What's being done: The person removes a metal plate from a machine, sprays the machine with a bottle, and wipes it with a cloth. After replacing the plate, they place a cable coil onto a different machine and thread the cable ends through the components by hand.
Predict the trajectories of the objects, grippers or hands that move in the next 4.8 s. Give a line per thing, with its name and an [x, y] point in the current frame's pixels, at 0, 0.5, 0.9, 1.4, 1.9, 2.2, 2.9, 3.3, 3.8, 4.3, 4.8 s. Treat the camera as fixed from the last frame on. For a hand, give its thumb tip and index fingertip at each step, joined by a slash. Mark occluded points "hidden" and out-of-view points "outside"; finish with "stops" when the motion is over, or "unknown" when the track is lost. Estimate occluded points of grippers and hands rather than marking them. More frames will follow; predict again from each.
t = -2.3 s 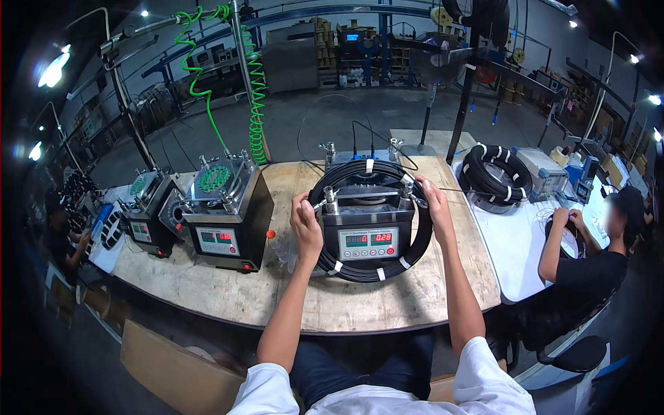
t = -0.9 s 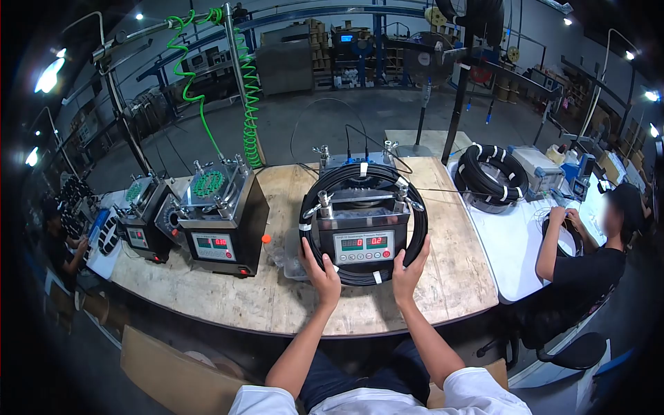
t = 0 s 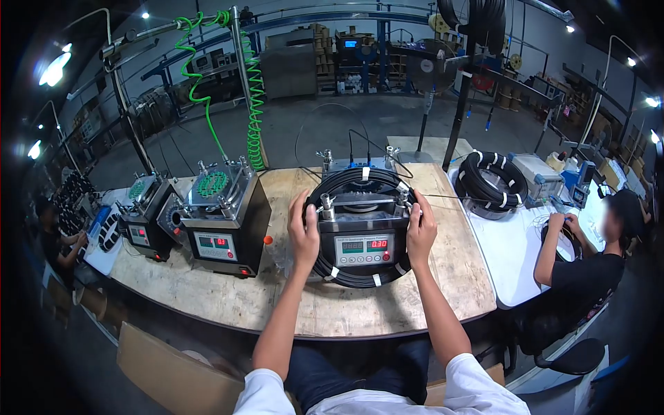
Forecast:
left hand: [312, 208]/[307, 192] [316, 199]/[319, 187] [326, 191]/[327, 179] [329, 202]/[330, 185] [314, 217]/[321, 198] [313, 217]/[320, 200] [313, 217]/[320, 205] [313, 216]/[320, 205] [293, 200]/[309, 202] [320, 144]/[325, 154] [317, 145]/[317, 150]
right hand: [417, 204]/[417, 193] [400, 187]/[402, 179] [395, 186]/[398, 177] [405, 177]/[403, 178] [389, 147]/[401, 159] [396, 140]/[391, 144] [394, 139]/[399, 135] [372, 145]/[368, 134] [420, 198]/[415, 189] [415, 230]/[427, 211] [416, 232]/[428, 214]

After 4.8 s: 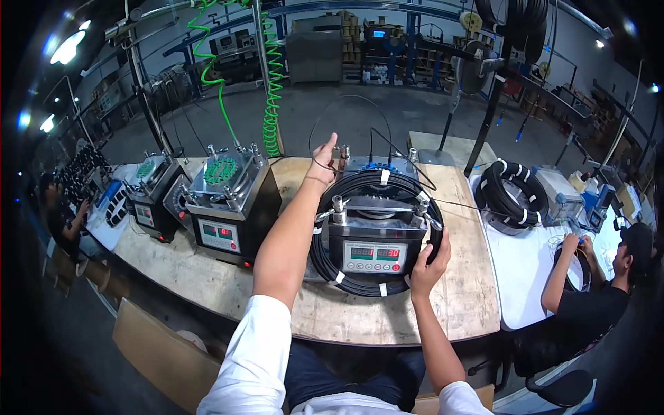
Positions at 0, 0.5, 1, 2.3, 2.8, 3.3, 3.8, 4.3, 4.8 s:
left hand: [335, 138]/[335, 143] [340, 134]/[340, 144] [341, 135]/[354, 143] [322, 212]/[320, 204] [327, 212]/[322, 201] [336, 217]/[334, 200] [338, 208]/[327, 189] stops
right hand: [431, 246]/[446, 228] [430, 246]/[445, 229] [430, 247]/[445, 230] [438, 206]/[435, 198] [438, 210]/[435, 198] [434, 215]/[439, 223] [429, 227]/[441, 214] [425, 223]/[445, 200] [428, 213]/[433, 200]

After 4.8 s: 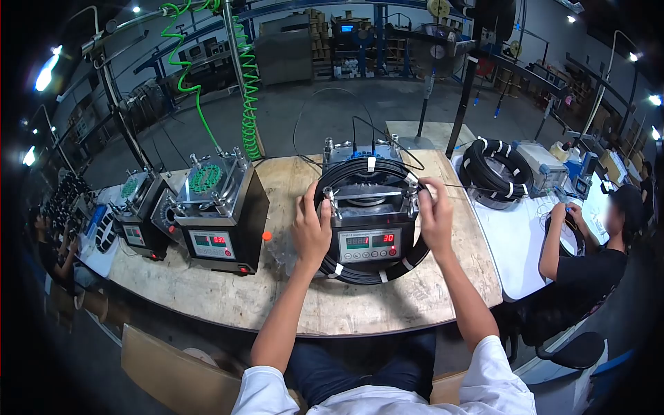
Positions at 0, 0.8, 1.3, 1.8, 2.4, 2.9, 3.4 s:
left hand: [324, 200]/[314, 184] [326, 202]/[314, 182] [300, 193]/[301, 183] [357, 154]/[348, 149] [353, 144]/[343, 142] [313, 229]/[299, 204] [291, 240]/[286, 223]
right hand: [418, 193]/[422, 180] [366, 148]/[374, 144] [429, 146]/[420, 143] [415, 172]/[410, 160] [415, 177]/[409, 161] [434, 232]/[419, 205] [442, 216]/[441, 195]

